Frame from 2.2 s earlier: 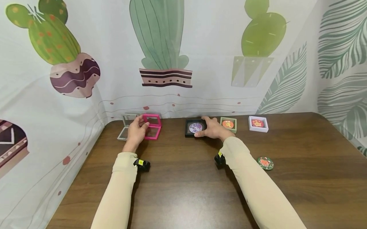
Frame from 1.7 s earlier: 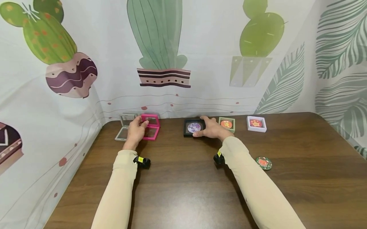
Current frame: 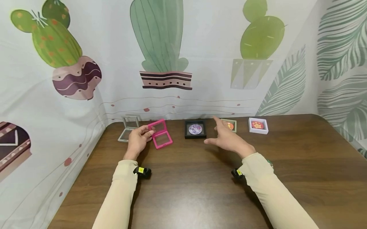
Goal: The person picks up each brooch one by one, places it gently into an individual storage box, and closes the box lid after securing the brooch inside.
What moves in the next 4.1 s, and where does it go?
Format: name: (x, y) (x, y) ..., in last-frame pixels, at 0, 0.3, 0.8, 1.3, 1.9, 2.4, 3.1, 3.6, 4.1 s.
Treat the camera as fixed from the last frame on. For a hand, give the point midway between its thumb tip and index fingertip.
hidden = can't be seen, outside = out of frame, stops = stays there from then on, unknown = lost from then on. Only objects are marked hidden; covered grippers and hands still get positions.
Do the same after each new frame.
pink hinged display box: (161, 134) (162, 135) (164, 139) (166, 141) stops
left hand: (150, 130) (151, 132) (154, 134) (155, 137) (156, 138) (156, 138) (157, 142) (159, 147) (160, 148)
right hand: (205, 128) (212, 130) (217, 135) (231, 142) (245, 154) (254, 158) (260, 162) (260, 163) (260, 159)

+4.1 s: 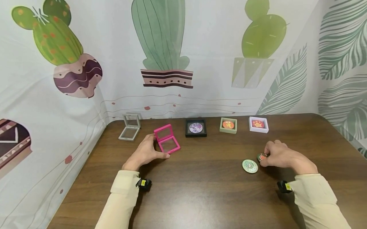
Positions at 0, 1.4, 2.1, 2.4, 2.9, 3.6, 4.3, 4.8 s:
dark green and red round brooch: (263, 158) (239, 148) (220, 146) (212, 145) (198, 144) (184, 139) (176, 138) (172, 139)
right hand: (260, 158) (234, 149) (215, 147) (207, 146) (193, 145) (179, 141) (172, 139) (169, 140)

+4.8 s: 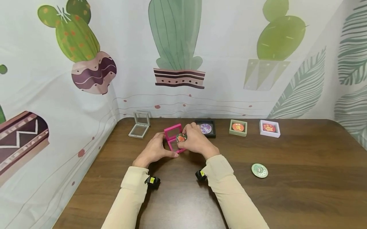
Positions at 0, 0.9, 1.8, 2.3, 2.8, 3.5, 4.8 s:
right hand: (178, 140) (176, 143) (174, 142) (172, 133) (176, 133) (177, 141) (176, 142)

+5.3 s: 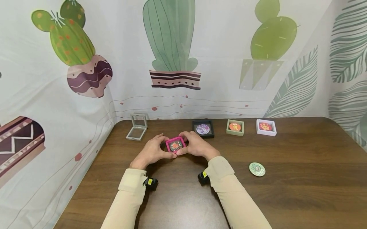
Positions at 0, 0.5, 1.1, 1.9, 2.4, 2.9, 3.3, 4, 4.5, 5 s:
pink hinged display box: (176, 146) (176, 146) (176, 146) (177, 147) (183, 148) (194, 149) (206, 150) (226, 147) (238, 145) (251, 145)
dark green and red round brooch: (176, 146) (176, 147) (176, 146) (177, 147) (182, 147) (194, 148) (206, 149) (225, 147) (238, 145) (251, 144)
right hand: (174, 144) (174, 144) (174, 144) (173, 144) (180, 145) (191, 147) (203, 147) (222, 145) (234, 144) (247, 144)

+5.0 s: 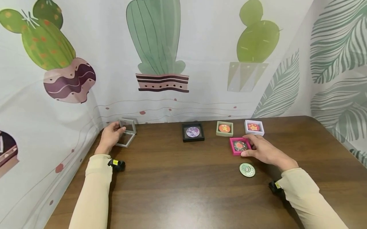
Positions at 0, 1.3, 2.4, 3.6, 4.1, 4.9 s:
pink hinged display box: (241, 146) (259, 144) stops
gray hinged display box: (126, 133) (129, 136) (137, 140) (152, 142) stops
dark green and red round brooch: (240, 146) (258, 144) stops
left hand: (119, 124) (120, 131) (127, 136) (139, 141) (145, 146) (147, 152)
right hand: (237, 146) (256, 143) (241, 158) (242, 170) (242, 170) (241, 167)

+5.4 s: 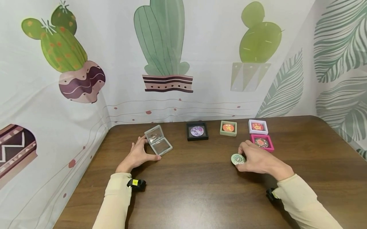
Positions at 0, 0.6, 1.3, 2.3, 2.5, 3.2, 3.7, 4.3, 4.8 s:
light green round brooch: (239, 160) (223, 155) (208, 151) (196, 148) (194, 148) (182, 147) (174, 147) (167, 147) (165, 145)
right hand: (235, 161) (220, 156) (206, 152) (194, 149) (191, 149) (179, 148) (173, 149) (165, 148) (163, 147)

